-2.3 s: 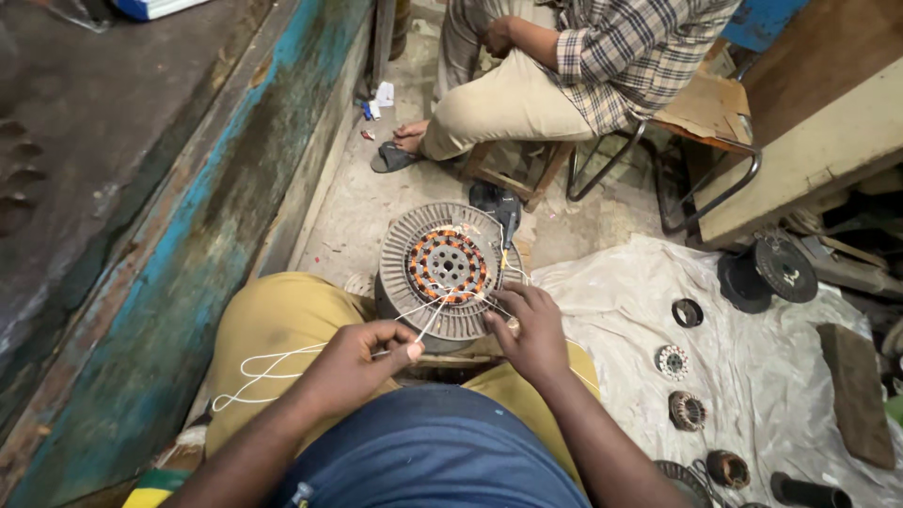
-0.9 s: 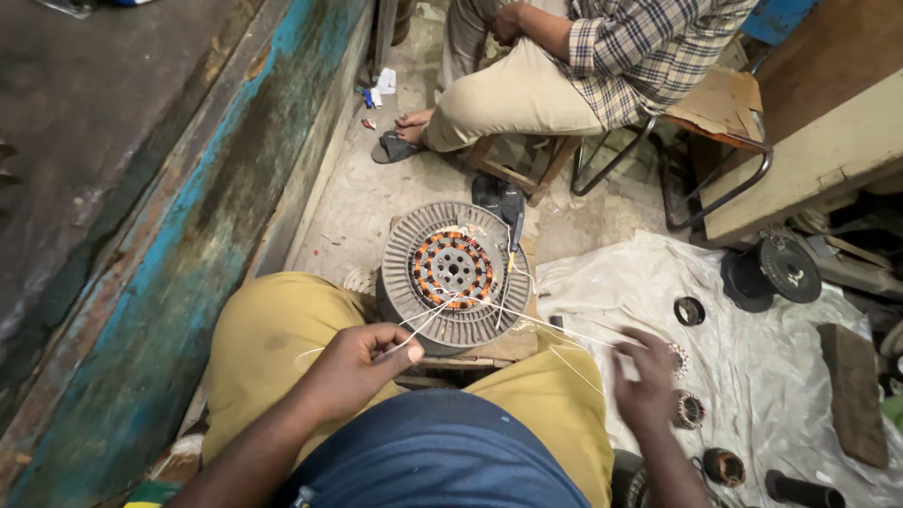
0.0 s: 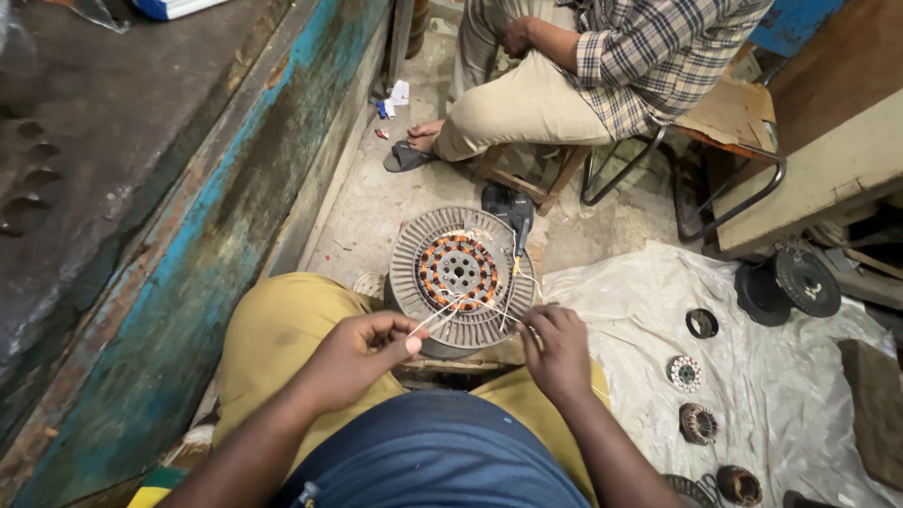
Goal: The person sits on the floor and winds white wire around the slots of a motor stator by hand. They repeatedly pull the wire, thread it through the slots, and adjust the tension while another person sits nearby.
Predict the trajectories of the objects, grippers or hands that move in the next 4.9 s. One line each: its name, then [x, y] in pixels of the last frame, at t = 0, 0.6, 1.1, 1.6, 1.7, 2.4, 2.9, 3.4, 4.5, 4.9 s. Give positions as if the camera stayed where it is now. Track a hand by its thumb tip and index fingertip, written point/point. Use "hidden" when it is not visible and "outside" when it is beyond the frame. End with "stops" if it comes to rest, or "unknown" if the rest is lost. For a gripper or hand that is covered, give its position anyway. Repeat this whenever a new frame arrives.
white wire: [487, 308] [520, 334] [481, 308] [472, 308] [473, 312] [468, 348] [453, 345] [456, 345] [450, 332] [454, 333]
left hand: [418, 343]/[427, 336] [451, 288]/[457, 272] [437, 290]/[445, 282] [448, 283]/[455, 270] [453, 293]/[462, 273] [450, 287]/[459, 277] [453, 301]/[462, 290] [465, 306]/[467, 298] [458, 297]/[476, 285] [454, 311]/[463, 271]
right hand: [520, 327]/[524, 320] [625, 411]/[631, 413] [494, 333]/[502, 307] [489, 332]/[489, 324] [488, 339]/[486, 329] [488, 394]/[479, 388] [461, 404]/[460, 401] [461, 404]/[458, 400] [444, 372]/[441, 372] [452, 381]/[449, 378]

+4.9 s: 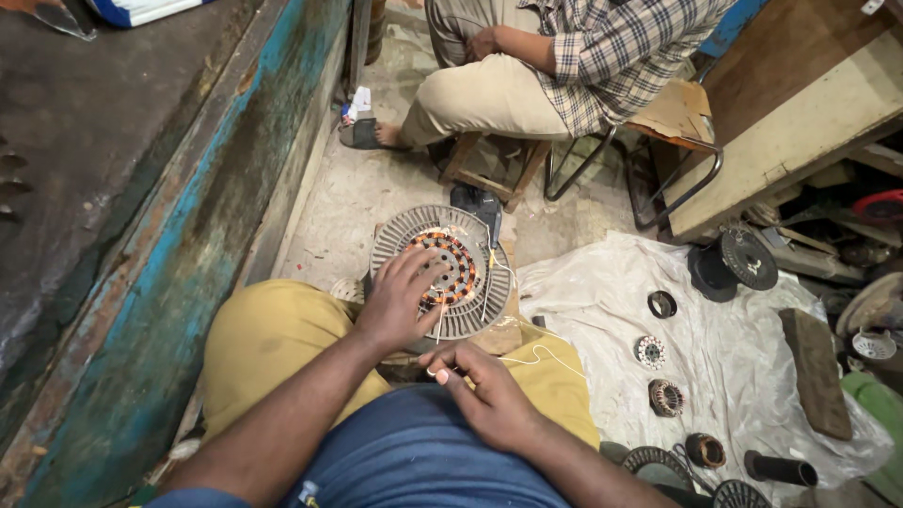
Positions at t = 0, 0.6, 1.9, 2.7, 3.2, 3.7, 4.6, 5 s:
white wire: [439, 327] [439, 331] [452, 332] [439, 338] [436, 336] [426, 328] [447, 371] [359, 323]
left hand: [436, 309]/[443, 269] [443, 302]/[434, 252] [435, 295]/[435, 275] [434, 292]/[436, 272] [433, 313]/[439, 277] [442, 314]/[441, 282] [396, 366]/[407, 351] [324, 366]/[298, 351]
right hand: [440, 374]/[437, 372] [436, 378]/[435, 376] [457, 375]/[454, 371] [435, 389]/[432, 388] [425, 387]/[423, 386] [408, 375]/[406, 374] [535, 387]/[532, 378] [514, 292]/[521, 277]

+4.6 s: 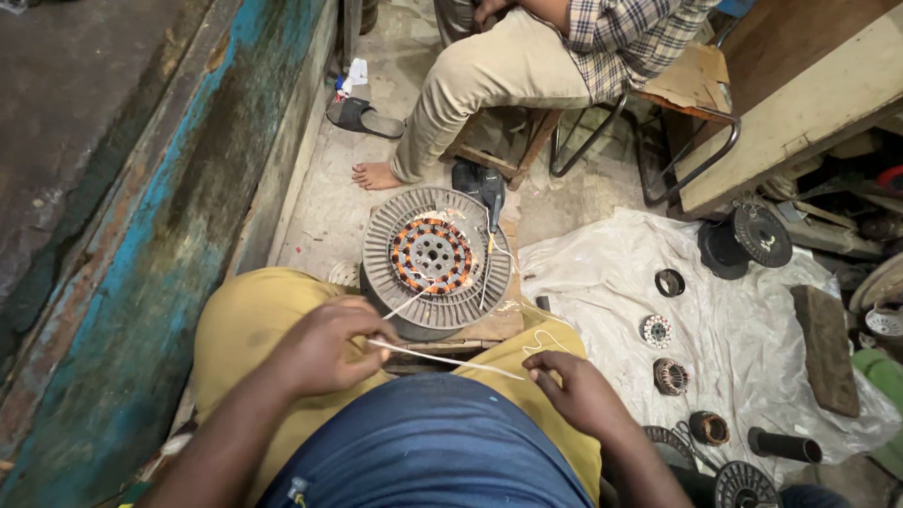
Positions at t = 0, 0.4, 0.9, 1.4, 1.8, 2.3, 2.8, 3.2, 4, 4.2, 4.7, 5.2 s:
white wire: [437, 358] [343, 312] [317, 334] [309, 336] [299, 336] [501, 342] [498, 317] [488, 309] [384, 304] [375, 310] [400, 301] [419, 373]
left hand: [382, 356]/[393, 340] [307, 358]/[280, 343] [250, 379]/[223, 362] [225, 362]/[191, 317] [440, 343]/[459, 277] [435, 335]/[436, 327] [361, 316]/[362, 305] [351, 308]/[349, 300] [443, 351]/[437, 341] [450, 361]/[443, 351] [433, 338]/[429, 330] [436, 315]/[429, 309]
right hand: [530, 372]/[527, 362] [507, 275]/[515, 259] [496, 256]/[503, 248] [511, 210]/[515, 209] [479, 298]/[480, 292] [591, 366]/[592, 360] [724, 334]/[729, 340] [751, 325]/[762, 327] [470, 359]/[474, 327] [461, 360]/[466, 349] [477, 354]/[487, 349] [485, 316]/[489, 311]

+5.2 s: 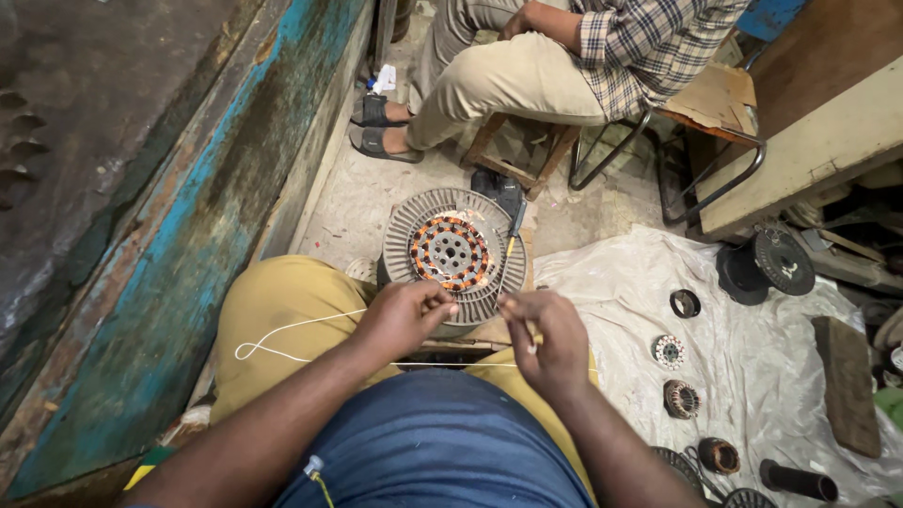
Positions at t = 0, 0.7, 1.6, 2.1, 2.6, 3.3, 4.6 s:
white wire: [437, 364] [443, 351] [447, 349] [448, 350] [448, 349] [453, 320] [478, 296]
left hand: [457, 310]/[451, 304] [451, 292]/[450, 272] [453, 293]/[451, 271] [452, 293]/[451, 273] [456, 303]/[461, 272] [451, 312]/[460, 268] [455, 304]/[442, 230]
right hand: [506, 313]/[512, 308] [511, 257]/[516, 247] [476, 233]/[478, 224] [469, 238]/[473, 232] [461, 253]/[460, 244] [480, 341]/[470, 325] [581, 418]/[578, 413]

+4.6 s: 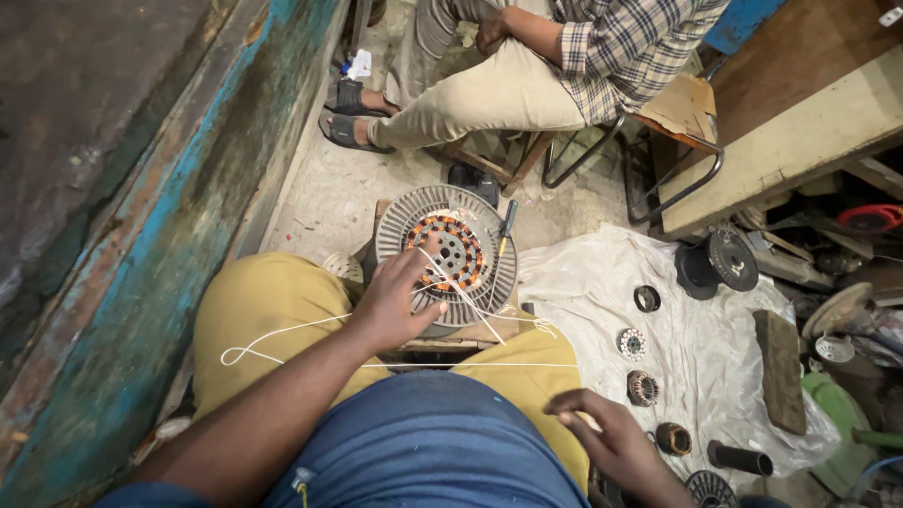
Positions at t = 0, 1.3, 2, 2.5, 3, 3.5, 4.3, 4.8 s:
white wire: [466, 299] [501, 320] [473, 298] [476, 300] [478, 299] [482, 299] [495, 288] [483, 283]
left hand: [443, 307]/[432, 233] [446, 306]/[449, 316] [446, 315]/[451, 314] [447, 315]/[452, 313] [444, 316]/[456, 305] [449, 320]/[463, 304] [420, 292]/[444, 300] [257, 350]/[326, 306]
right hand: [564, 417]/[559, 412] [811, 336]/[809, 333] [469, 137]/[471, 128] [501, 261]/[505, 245] [498, 315]/[504, 306] [506, 294]/[515, 282] [556, 306]/[563, 304] [632, 302]/[640, 302]

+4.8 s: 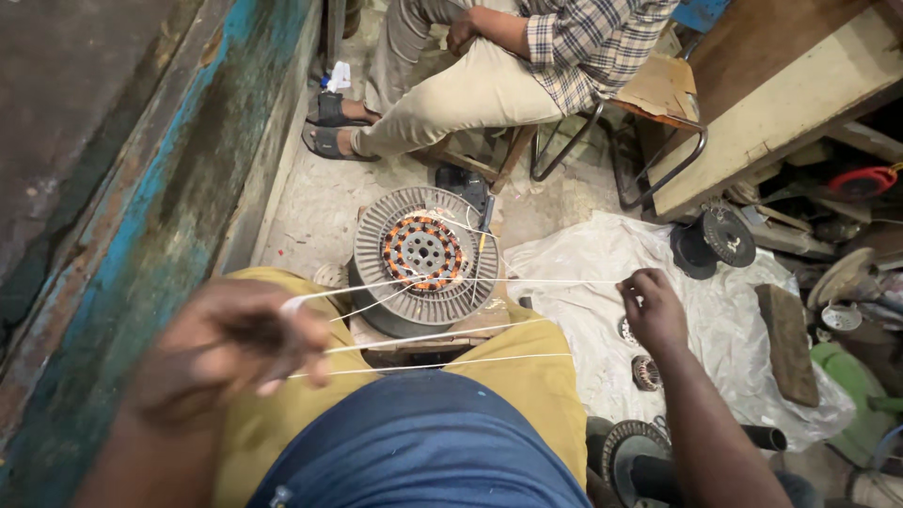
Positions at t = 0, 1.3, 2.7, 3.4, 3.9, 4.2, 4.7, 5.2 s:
white wire: [459, 279] [404, 295] [428, 318] [401, 324] [409, 325] [403, 318] [421, 309] [418, 303]
left hand: [210, 359]/[287, 313] [268, 455]/[352, 408] [335, 453]/[417, 403] [304, 470]/[399, 397] outside/[409, 425] [300, 475]/[400, 393] [365, 464]/[437, 399] [383, 407]/[451, 312]
right hand: [619, 287]/[627, 286] [573, 322]/[577, 318] [516, 318]/[520, 298] [632, 348]/[641, 338] [456, 295]/[462, 283] [556, 323]/[559, 317] [485, 333]/[480, 308] [425, 289]/[430, 271]

